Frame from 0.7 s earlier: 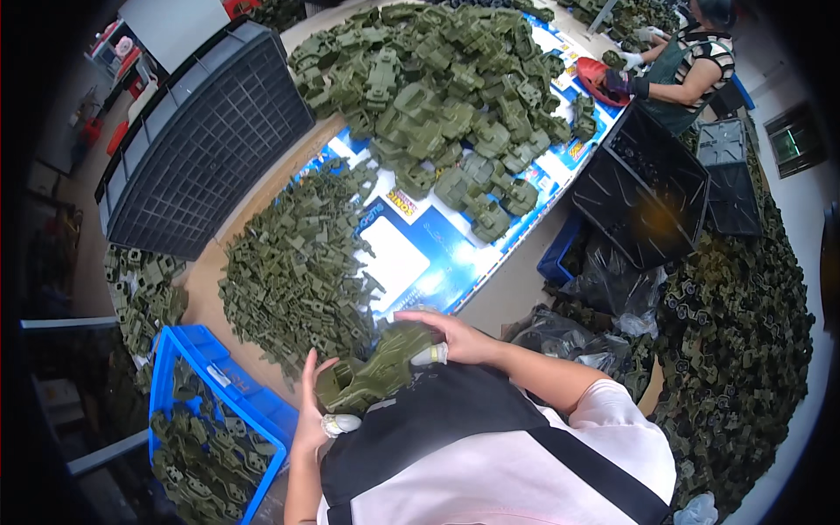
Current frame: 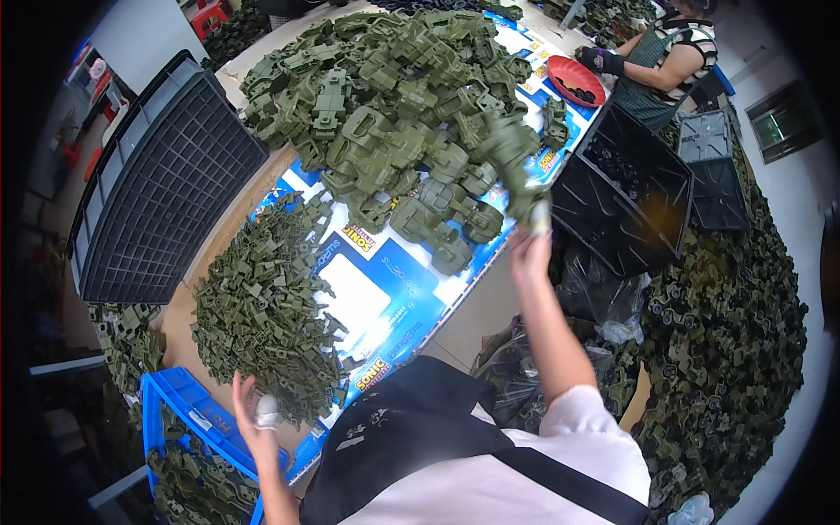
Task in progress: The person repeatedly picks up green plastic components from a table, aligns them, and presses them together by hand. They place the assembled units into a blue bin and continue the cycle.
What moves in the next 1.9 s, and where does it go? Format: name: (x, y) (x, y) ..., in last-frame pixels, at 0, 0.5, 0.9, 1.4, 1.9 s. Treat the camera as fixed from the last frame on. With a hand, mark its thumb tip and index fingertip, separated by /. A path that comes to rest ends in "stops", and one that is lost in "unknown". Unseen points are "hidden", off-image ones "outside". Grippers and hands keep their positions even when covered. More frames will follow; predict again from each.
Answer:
left hand: (271, 403)/(237, 375) (195, 487)/(180, 498) (192, 446)/(174, 438) (178, 433)/(160, 428) (248, 401)/(217, 384)
right hand: (542, 214)/(536, 202) (555, 143)/(561, 129) (514, 235)/(517, 216) (477, 305)/(477, 291) (277, 421)/(246, 361)

